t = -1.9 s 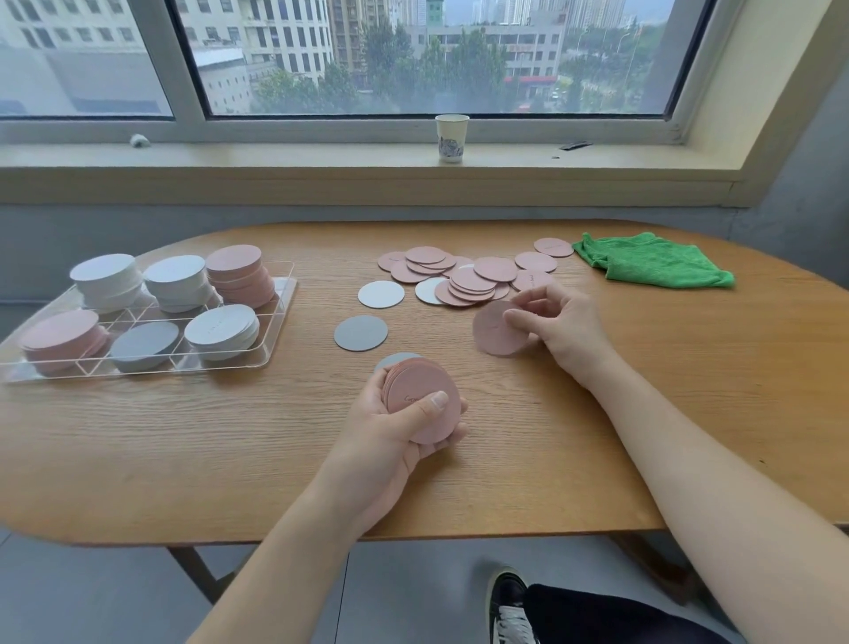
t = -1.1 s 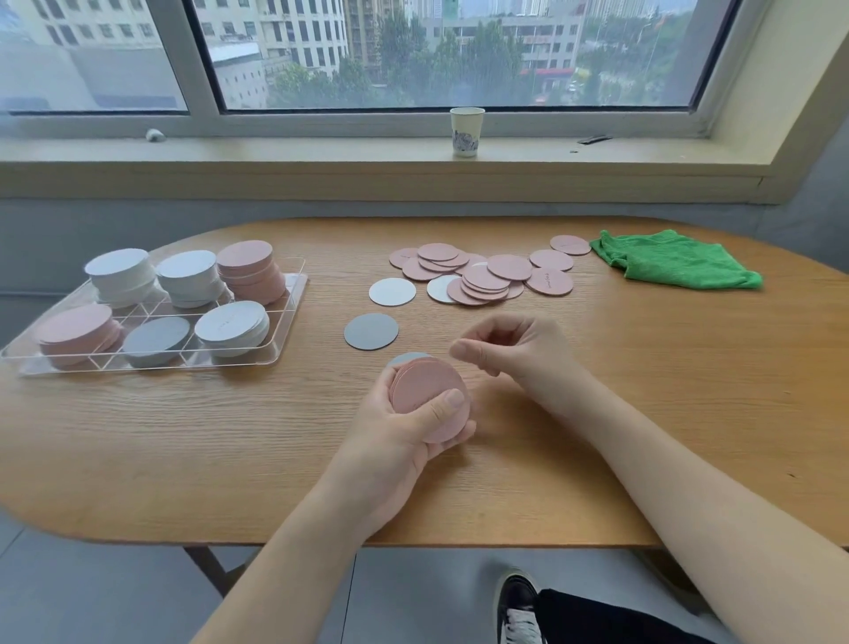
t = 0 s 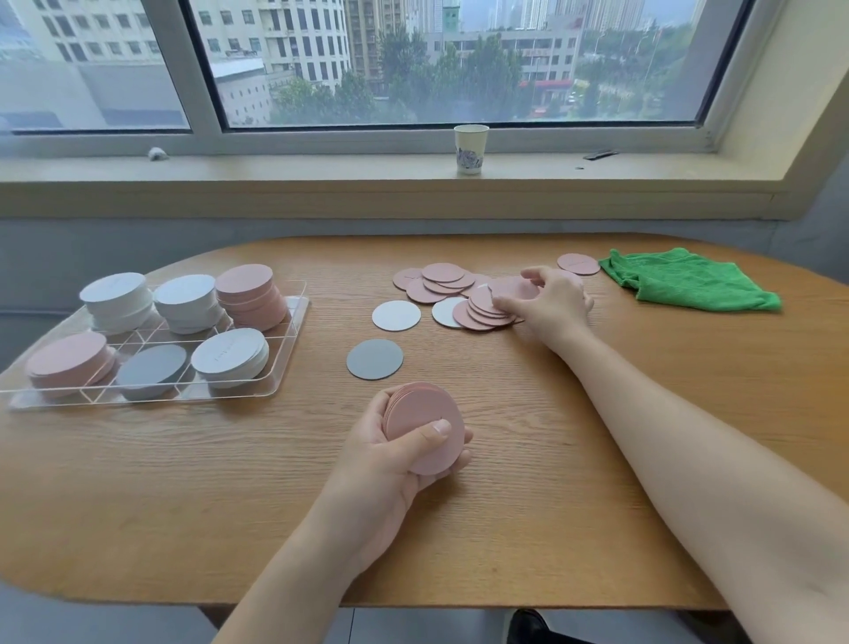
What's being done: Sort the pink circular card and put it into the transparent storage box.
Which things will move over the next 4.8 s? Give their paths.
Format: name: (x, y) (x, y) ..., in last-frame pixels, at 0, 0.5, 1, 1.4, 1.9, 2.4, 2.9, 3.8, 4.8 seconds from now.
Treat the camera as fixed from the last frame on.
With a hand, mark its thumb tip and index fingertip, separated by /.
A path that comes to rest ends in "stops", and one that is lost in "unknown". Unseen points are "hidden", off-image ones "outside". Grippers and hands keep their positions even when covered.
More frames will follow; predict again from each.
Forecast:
stack of pink round cards: (424, 428) (408, 425) (396, 421) (391, 424) stops
pink round card: (512, 291) (470, 347) (388, 427) (382, 431) (383, 431) (383, 432) (373, 433) hidden hidden
pink round card: hidden (507, 290) (507, 290) (507, 290) (507, 290) (489, 305) (450, 345) (383, 440) (382, 441)
left hand: (452, 429)/(435, 395) (429, 409)/(418, 393) (419, 396)/(407, 381) (413, 409)/(401, 387) (419, 421)/(404, 391) (423, 417)/(407, 391) (407, 408)/(394, 390) stops
right hand: (494, 295)/(522, 275) (463, 375)/(481, 309) (404, 465)/(409, 376) (469, 355)/(482, 318) (500, 280)/(517, 280) (486, 322)/(496, 293) (474, 346)/(481, 326) (488, 300)/(496, 298) (469, 324)/(484, 292)

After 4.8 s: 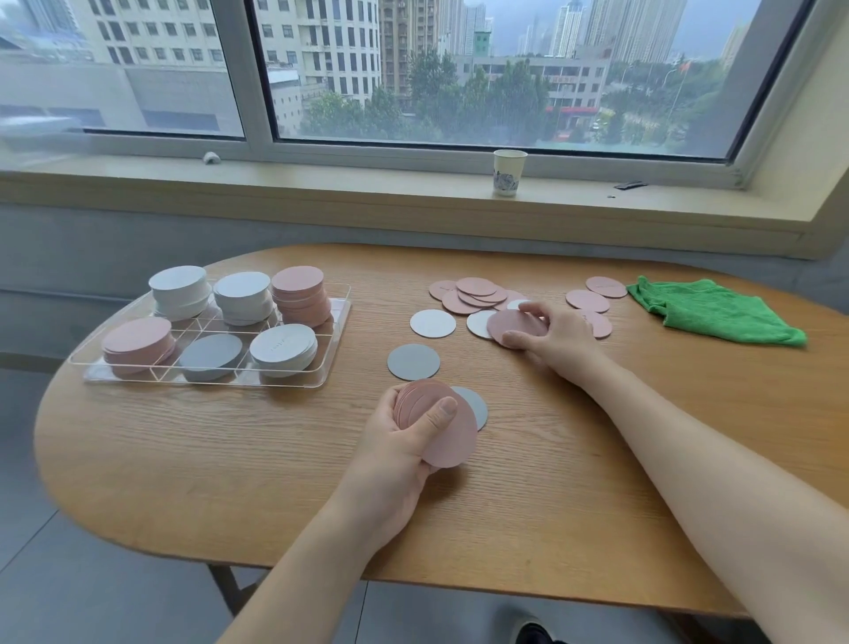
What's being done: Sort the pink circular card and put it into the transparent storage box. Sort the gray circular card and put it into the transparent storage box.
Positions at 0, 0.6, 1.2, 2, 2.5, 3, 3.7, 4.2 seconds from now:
stack of pink round cards: (432, 421) (420, 421) (413, 425) (291, 436) (267, 440) (172, 370) (101, 310) (104, 316)
pink round card: (515, 328) (496, 367) (417, 428) hidden hidden hidden hidden hidden
left hand: (456, 406)/(440, 387) (433, 393)/(424, 387) (404, 388)/(415, 388) (314, 398)/(323, 385) (288, 419)/(291, 405) (158, 380)/(156, 360) (101, 362)/(76, 354) (100, 368)/(82, 361)
right hand: (503, 336)/(518, 308) (505, 365)/(513, 328) (431, 411)/(432, 375) (322, 425)/(323, 371) (306, 431)/(306, 392) (216, 364)/(224, 363) (126, 305)/(142, 316) (127, 309)/(161, 324)

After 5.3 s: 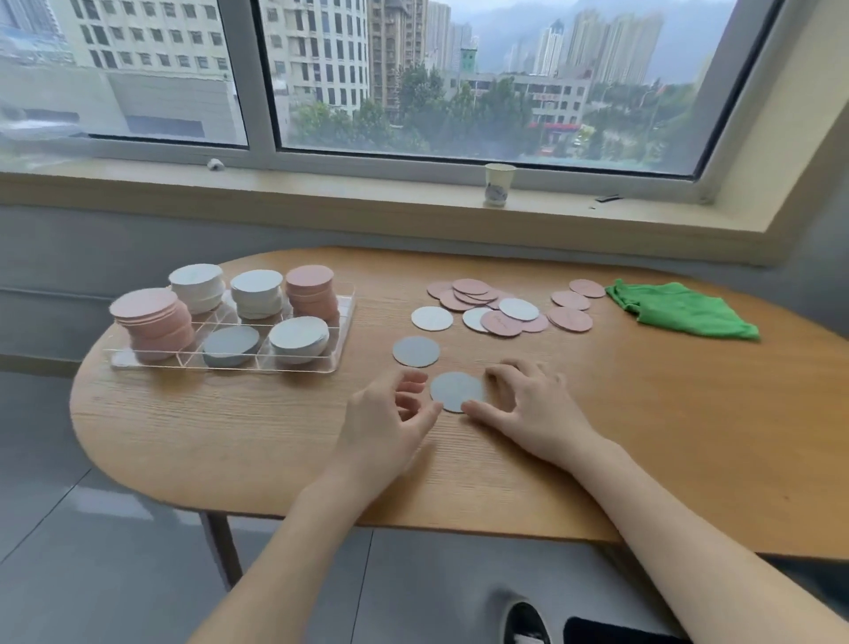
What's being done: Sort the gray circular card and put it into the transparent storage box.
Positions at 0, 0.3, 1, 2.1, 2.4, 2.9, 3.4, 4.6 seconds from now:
gray round card: (456, 392) (457, 395) (409, 401) (342, 384) (337, 391) (236, 328) (217, 330) hidden
gray round card: (415, 351) (415, 351) (415, 351) (382, 373) (345, 390) (249, 329) (229, 332) (228, 341)
left hand: (440, 403)/(427, 377) (427, 399)/(415, 379) (410, 382)/(424, 378) (343, 367)/(357, 360) (342, 389)/(352, 368) (229, 376)/(229, 358) (204, 376)/(207, 359) (395, 374)/(398, 356)
right hand: (465, 401)/(484, 369) (451, 406)/(464, 376) (425, 389)/(429, 375) (394, 365)/(404, 354) (350, 380)/(361, 369) (268, 308)/(272, 318) (236, 309)/(248, 319) (425, 317)/(445, 307)

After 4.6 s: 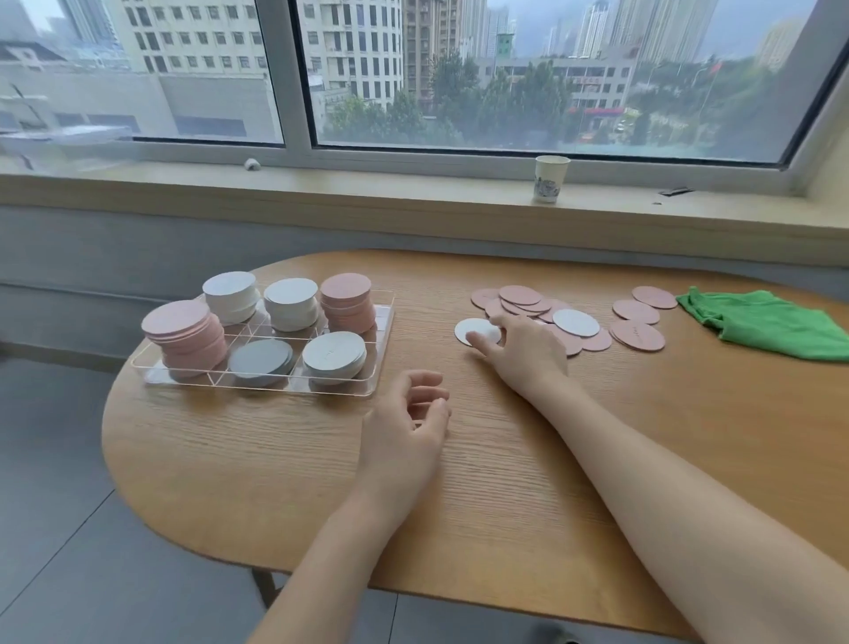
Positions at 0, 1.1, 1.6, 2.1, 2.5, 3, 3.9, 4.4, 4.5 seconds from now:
white round card: (476, 332) (454, 361) (488, 355) (533, 351) (527, 340) (528, 352) hidden hidden hidden
white round card: (576, 321) (576, 321) (576, 321) (577, 319) (599, 308) (539, 349) (490, 338) stops
pink round card with lettering: (566, 341) (566, 341) (566, 341) (566, 341) (566, 341) (560, 342) (548, 345) (534, 375) (534, 375)
left hand: (440, 402)/(443, 382) (474, 367)/(453, 331) (515, 348)/(503, 327) (545, 344)/(551, 322) (553, 343)/(543, 314) (539, 365)/(549, 326) (493, 352)/(503, 315) stops
right hand: (470, 331)/(492, 319) (515, 367)/(516, 351) (576, 331)/(576, 324) (564, 320)/(585, 311) (608, 299)/(616, 295) (548, 333)/(557, 334) (528, 355)/(545, 325) (524, 336)/(545, 324) (523, 335)/(543, 325)

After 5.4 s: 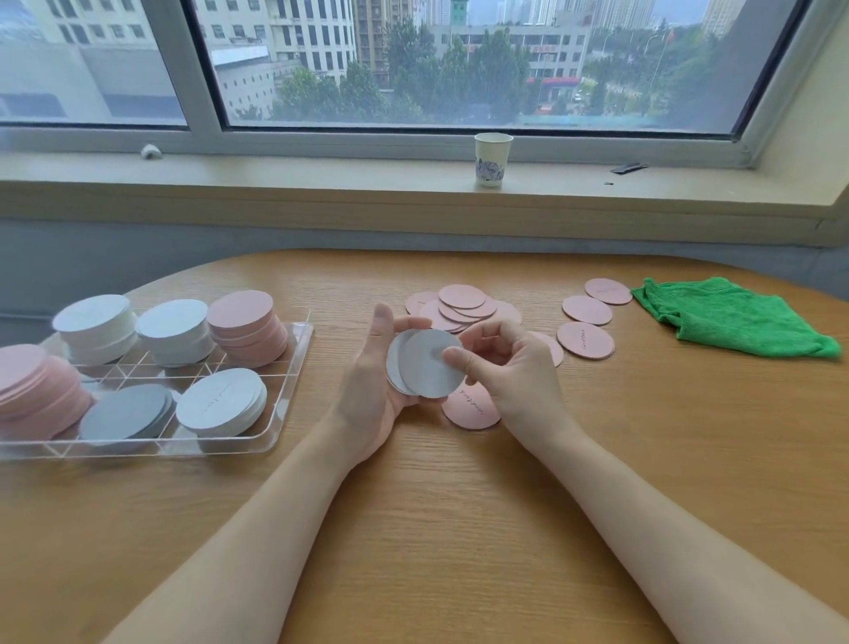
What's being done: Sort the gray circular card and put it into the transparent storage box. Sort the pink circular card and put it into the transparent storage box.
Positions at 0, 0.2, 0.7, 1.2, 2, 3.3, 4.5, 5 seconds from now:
white round card: (432, 363) (422, 371) (362, 398) (82, 398) (149, 310) (168, 316) stops
pink round card with lettering: (471, 406) (471, 406) (471, 406) (471, 406) hidden (473, 401) (416, 366) (409, 361)
pink round card: hidden hidden hidden (471, 353) (471, 353) (471, 353) (472, 351) (480, 332)
left hand: (383, 305)/(431, 328) (385, 308)/(440, 334) (340, 331)/(374, 361) (21, 313)/(130, 339) (94, 412)/(102, 393) (447, 370)/(445, 357) (431, 370)/(431, 318) (417, 352)/(420, 324)
right hand: (447, 355)/(465, 346) (432, 362)/(445, 350) (373, 376)/(384, 376) (125, 374)/(153, 377) (163, 294)/(186, 295) (458, 422)/(482, 377) (457, 362)/(481, 332) (493, 339)/(503, 315)

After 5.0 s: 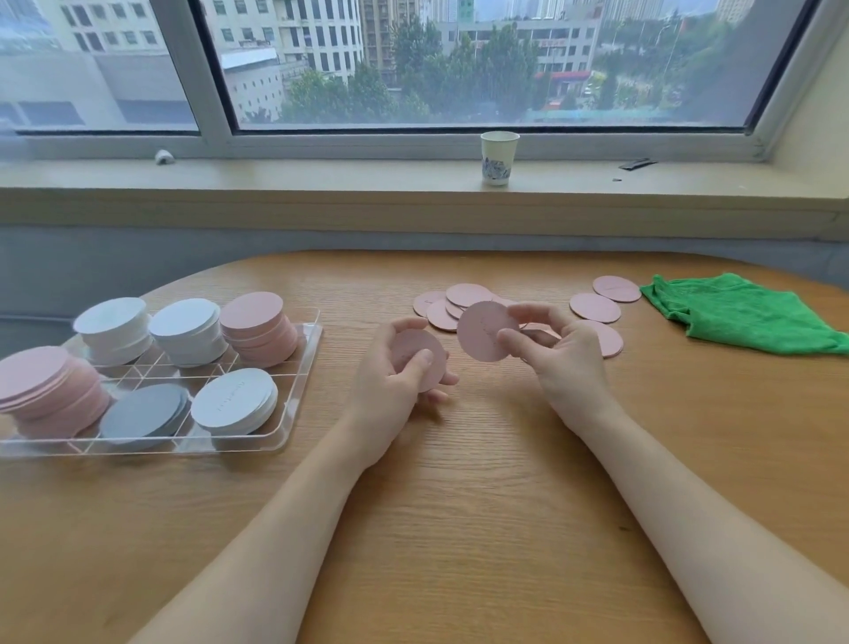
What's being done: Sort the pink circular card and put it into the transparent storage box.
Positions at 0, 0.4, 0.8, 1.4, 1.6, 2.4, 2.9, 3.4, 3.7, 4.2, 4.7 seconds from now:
pink round card: (487, 331) (433, 368) (453, 371) (473, 364) hidden hidden hidden hidden hidden hidden hidden
pink round card: (537, 333) (537, 333) (540, 347) (544, 342) (498, 363) (496, 379) (486, 371) (489, 367) (484, 369) hidden hidden
pink round card with lettering: (605, 339) (605, 339) (605, 339) (605, 339) (605, 339) (589, 339) (542, 393) (550, 392) (529, 379) (494, 373) (492, 375)
left hand: (424, 351)/(427, 324) (436, 358)/(444, 330) (455, 362)/(466, 334) (496, 354)/(487, 330) (500, 351)/(495, 332) (501, 371)/(516, 346) (483, 337)/(501, 332) (526, 379)/(506, 337) (533, 391)/(519, 343) (513, 372)/(507, 329) (506, 377)/(509, 339)
right hand: (500, 337)/(510, 314) (452, 366)/(459, 352) (527, 350)/(548, 326) (557, 334)/(567, 312) (509, 356)/(522, 347) (567, 345)/(607, 323) (516, 374)/(529, 338) (528, 349)/(545, 335) (521, 338)/(532, 330) (513, 360)/(521, 358) (573, 340)/(611, 326)

